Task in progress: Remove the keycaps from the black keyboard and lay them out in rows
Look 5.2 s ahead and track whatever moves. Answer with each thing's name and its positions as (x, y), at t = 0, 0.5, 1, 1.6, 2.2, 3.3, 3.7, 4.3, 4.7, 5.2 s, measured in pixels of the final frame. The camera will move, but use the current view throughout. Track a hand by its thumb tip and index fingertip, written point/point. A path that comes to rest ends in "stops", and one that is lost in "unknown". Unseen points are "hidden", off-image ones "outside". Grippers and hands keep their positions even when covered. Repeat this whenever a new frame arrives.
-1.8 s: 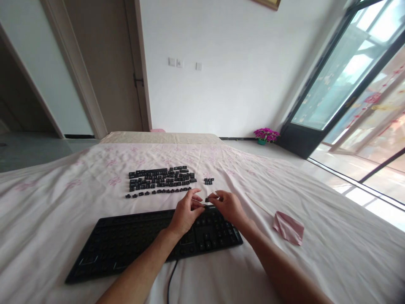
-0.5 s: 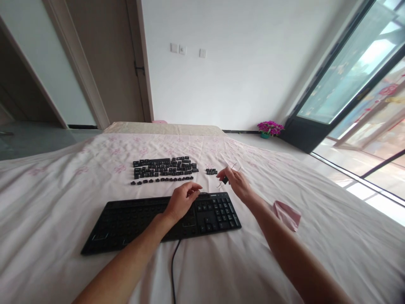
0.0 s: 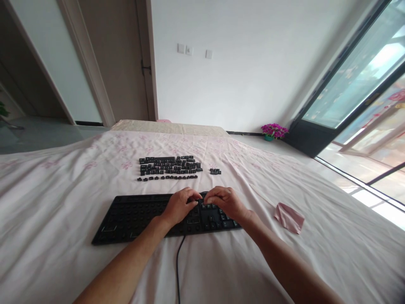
left hand: (196, 203)/(201, 200) (201, 207)/(203, 207) (208, 208)/(204, 209) (208, 203)/(206, 209) (206, 203)/(206, 192) (199, 197)/(200, 182) (199, 199)/(204, 190) (199, 199)/(205, 192) stops
right hand: (207, 198)/(205, 202) (206, 203)/(204, 204) (203, 204)/(202, 210) (209, 193)/(209, 211) (214, 192)/(204, 197) (221, 174)/(221, 176) (216, 175)/(217, 175) stops

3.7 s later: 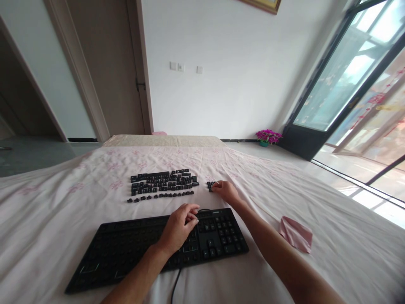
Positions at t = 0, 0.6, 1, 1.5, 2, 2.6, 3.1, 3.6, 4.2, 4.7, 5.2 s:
wire keycap puller: hidden hidden hidden hidden (224, 187) hidden hidden hidden (205, 213) (212, 207) (219, 202)
black keycap: hidden hidden hidden hidden hidden hidden hidden hidden (206, 215) (218, 191) (214, 189)
left hand: (195, 221)/(200, 209) (195, 220)/(201, 212) (195, 220)/(201, 213) (195, 220)/(202, 215) (196, 221)/(201, 215) (201, 231)/(207, 221) (208, 231)/(206, 229) (210, 226)/(209, 228) (202, 212)/(197, 200) (201, 215)/(202, 205) (201, 217)/(204, 207)
right hand: (213, 189)/(213, 189) (214, 188)/(213, 188) (214, 189)/(213, 188) (213, 190)/(212, 188) (221, 178)/(217, 186) (209, 214)/(207, 220) (202, 223)/(203, 229) (212, 218)/(209, 230) (202, 219)/(202, 216) (220, 192)/(219, 190) (217, 189)/(217, 188)

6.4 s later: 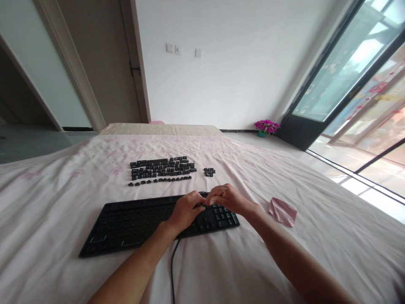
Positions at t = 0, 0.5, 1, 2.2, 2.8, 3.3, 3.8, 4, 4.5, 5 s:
wire keycap puller: hidden hidden hidden hidden hidden hidden (226, 190) (218, 203) hidden hidden
left hand: (202, 207)/(206, 207) (211, 208)/(209, 209) (214, 203)/(211, 208) (203, 197)/(204, 185) (202, 198)/(206, 187) (203, 198)/(205, 186) (198, 199)/(202, 197) (195, 209)/(201, 206) (197, 216)/(202, 215) (198, 217)/(204, 214)
right hand: (208, 201)/(206, 206) (209, 202)/(208, 209) (216, 196)/(215, 210) (220, 178)/(220, 178) (218, 174)/(219, 175) (221, 170)/(221, 172) (223, 179)/(217, 184) (214, 196)/(210, 202) (204, 212)/(202, 221) (207, 216)/(204, 222)

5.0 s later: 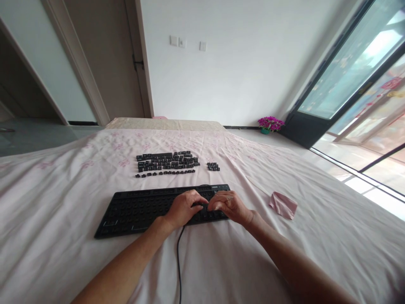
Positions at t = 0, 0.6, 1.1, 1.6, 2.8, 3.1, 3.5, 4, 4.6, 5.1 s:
black keycap: hidden hidden hidden (208, 193) (220, 176) (219, 173) stops
left hand: (201, 207)/(208, 204) (206, 208)/(208, 207) (214, 206)/(211, 210) (206, 199)/(208, 190) (202, 199)/(205, 184) (202, 199)/(207, 187) (196, 187)/(201, 180) (115, 188)/(116, 183) (112, 184)/(117, 186) (109, 183)/(116, 186)
right hand: (211, 205)/(208, 211) (208, 203)/(206, 212) (218, 199)/(213, 211) (217, 188)/(208, 191) (220, 179)/(218, 177) (220, 174)/(218, 172) (223, 172)/(221, 171) (230, 181)/(226, 178) stops

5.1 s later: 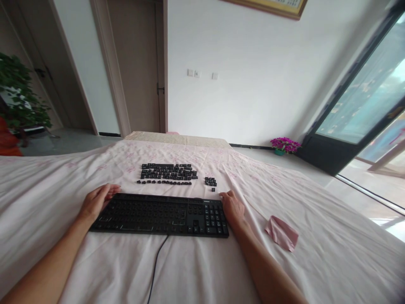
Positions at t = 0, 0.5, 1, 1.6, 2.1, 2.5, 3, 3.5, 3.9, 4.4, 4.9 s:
wire keycap puller: hidden hidden hidden (220, 195) (196, 217) hidden hidden hidden (205, 218) (202, 210) hidden
left hand: (113, 183)/(119, 187) (116, 184)/(120, 187) (117, 184)/(120, 187) (123, 179)/(125, 180) (185, 215)/(191, 216) (190, 230)/(191, 228) (194, 231)/(189, 230) (195, 228)/(191, 232) (193, 223)/(190, 226) (190, 232)/(191, 225) (189, 221)/(192, 217)
right hand: (224, 198)/(221, 195) (223, 200)/(217, 193) (223, 199)/(215, 193) (219, 183)/(210, 186) (194, 207)/(188, 218) (185, 223)/(185, 231) (188, 220)/(187, 233) (196, 219)/(191, 231) (197, 216)/(191, 226) (201, 205)/(194, 210) (220, 188)/(218, 185)

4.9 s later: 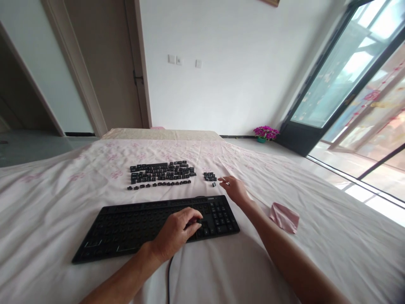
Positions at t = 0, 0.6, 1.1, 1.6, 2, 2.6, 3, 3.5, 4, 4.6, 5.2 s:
wire keycap puller: hidden hidden (210, 194) (205, 201) (213, 195) (223, 187) (217, 216) hidden hidden hidden (220, 213)
black keycap: (199, 220) (196, 217) (192, 214) (196, 212) (213, 187) stops
left hand: (199, 226)/(202, 221) (195, 223)/(202, 214) (192, 219)/(194, 195) (192, 219)/(195, 196) (193, 223)/(201, 214) (196, 224)/(202, 217) (206, 238)/(208, 224) (208, 237)/(202, 234) (211, 230)/(203, 233) (209, 227)/(204, 233) (203, 226)/(204, 207)
right hand: (222, 183)/(219, 180) (215, 186)/(214, 183) (206, 195)/(206, 196) (201, 210)/(200, 208) (215, 186)/(215, 185) (220, 176)/(216, 185) (214, 206)/(207, 210) (204, 235)/(202, 237) (207, 223)/(207, 236) (208, 224)/(208, 235) (220, 204)/(212, 211)

